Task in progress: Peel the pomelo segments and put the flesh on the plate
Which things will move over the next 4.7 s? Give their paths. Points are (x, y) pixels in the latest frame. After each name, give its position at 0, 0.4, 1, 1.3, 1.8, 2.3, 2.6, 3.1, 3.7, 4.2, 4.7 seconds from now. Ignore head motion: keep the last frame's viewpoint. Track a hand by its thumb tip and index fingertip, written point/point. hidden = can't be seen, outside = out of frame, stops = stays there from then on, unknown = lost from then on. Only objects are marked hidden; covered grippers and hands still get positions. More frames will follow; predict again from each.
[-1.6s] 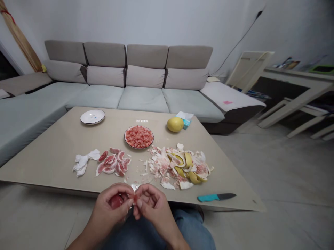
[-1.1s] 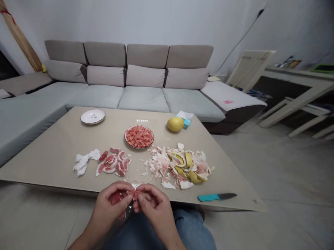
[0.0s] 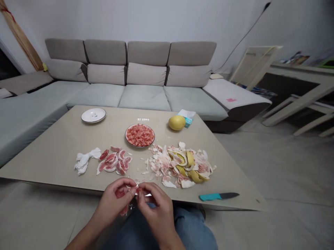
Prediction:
pink pomelo segment: (123, 195) (122, 200) (120, 202) (118, 202) (120, 201) (122, 204) (122, 203) (119, 201) (120, 202) (120, 203) (120, 207)
left hand: (137, 188)/(135, 187) (137, 190)/(135, 190) (132, 193)/(132, 191) (133, 196)/(132, 194) (136, 196)/(132, 193) (138, 204)/(135, 201) (137, 201)/(135, 195) (138, 206)/(133, 198) (138, 209)/(133, 204) (136, 208)/(133, 204) (136, 202)/(134, 203)
right hand: (139, 193)/(136, 189) (138, 191)/(138, 190) (143, 191)/(139, 189) (138, 195)/(140, 200) (141, 200)/(135, 201) (144, 199)/(139, 202) (145, 200)/(139, 203) (139, 206)/(135, 199) (139, 199)/(136, 207) (139, 197)/(136, 204) (142, 197)/(137, 204)

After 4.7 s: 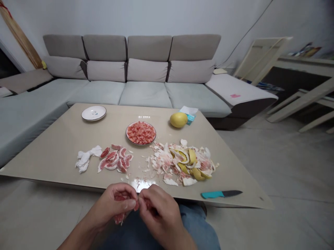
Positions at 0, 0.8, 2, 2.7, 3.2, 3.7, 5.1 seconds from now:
pink pomelo segment: (121, 206) (115, 190) (135, 130) (121, 183) (117, 192) (118, 196) (116, 198)
left hand: (137, 201)/(135, 202) (123, 174)/(125, 174) (143, 125)/(142, 126) (134, 173)/(135, 172) (127, 177)/(130, 175) (128, 179)/(129, 180) (130, 179)/(132, 184)
right hand: (143, 196)/(138, 203) (142, 169)/(139, 168) (149, 163)/(147, 156) (134, 182)/(135, 160) (134, 186)/(129, 179) (134, 188)/(128, 182) (133, 185)/(131, 184)

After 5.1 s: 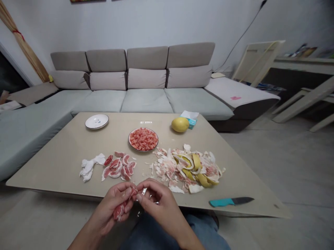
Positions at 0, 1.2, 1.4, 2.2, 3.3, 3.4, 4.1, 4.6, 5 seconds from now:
pink pomelo segment: (121, 208) (125, 207) (125, 207) (127, 206) (129, 200) (129, 199) (130, 198) (129, 192) (134, 155)
left hand: (134, 187)/(136, 192) (139, 193)/(140, 191) (139, 191)/(139, 192) (138, 189)/(138, 194) (137, 180)/(139, 186) (138, 180)/(140, 186) (138, 179)/(139, 184) (135, 175)/(138, 175) (143, 144)/(143, 149)
right hand: (137, 193)/(135, 193) (141, 190)/(141, 199) (141, 189)/(142, 198) (141, 189)/(142, 199) (144, 181)/(146, 189) (144, 180)/(146, 189) (148, 177)/(148, 183) (163, 169)/(160, 165) (167, 168)/(162, 164)

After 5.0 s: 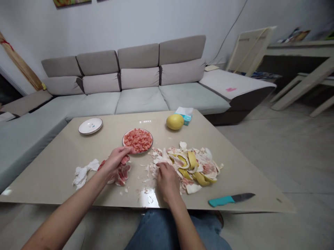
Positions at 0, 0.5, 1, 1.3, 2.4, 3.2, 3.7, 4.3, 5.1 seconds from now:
pink pomelo segment: (125, 159) (133, 134) (138, 137) stops
left hand: (133, 147)/(135, 152) (140, 131)/(139, 130) (143, 137)/(144, 134) (142, 136)/(142, 133) (138, 137)/(139, 137) (137, 137)/(138, 140) (137, 138)/(138, 139) (138, 137)/(139, 135) (140, 137)/(143, 135)
right hand: (161, 169)/(156, 165) (159, 170)/(153, 170) (158, 170)/(155, 173) (157, 161)/(153, 163) (143, 137)/(140, 139) (141, 137)/(139, 139) (140, 137)/(140, 140) (141, 136)/(141, 138) (145, 136)/(143, 140)

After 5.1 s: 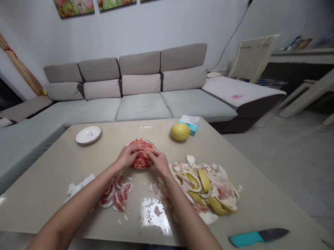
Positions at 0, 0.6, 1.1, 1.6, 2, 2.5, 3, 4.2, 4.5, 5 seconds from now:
pink pomelo segment: (138, 152) (126, 176) (121, 190) (123, 174) (133, 149) (137, 188) (134, 193) (135, 147) (132, 147) (125, 186)
left hand: (141, 152)/(145, 149) (139, 168)/(138, 169) (133, 178)/(132, 180) (135, 163)/(135, 164) (140, 145)/(140, 142) (150, 196)/(154, 188) (146, 197)/(147, 196) (140, 141)/(139, 139) (137, 140)/(137, 139) (127, 180)/(128, 176)
right hand: (147, 152)/(146, 156) (141, 168)/(142, 171) (136, 182)/(140, 185) (155, 188)/(157, 191) (165, 189)/(167, 192) (150, 193)/(153, 196) (146, 199)/(151, 194) (163, 183)/(160, 185) (152, 183)/(149, 184) (133, 196)/(135, 182)

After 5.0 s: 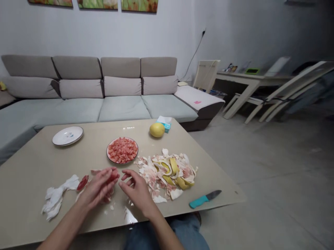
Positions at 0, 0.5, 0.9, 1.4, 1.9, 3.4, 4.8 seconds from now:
pink pomelo segment: (112, 176) (107, 210) (99, 221) (99, 218) (102, 223) (105, 213) (105, 226)
left hand: (113, 172)/(114, 168) (101, 209)/(105, 200) (97, 222)/(100, 215) (97, 219)/(99, 215) (102, 219)/(103, 222) (103, 212)/(102, 207) (109, 228)/(109, 221)
right hand: (120, 184)/(120, 172) (108, 218)/(105, 203) (110, 227)/(99, 227) (113, 226)/(107, 231) (112, 221)/(104, 228) (152, 180)/(153, 184) (114, 225)/(106, 222)

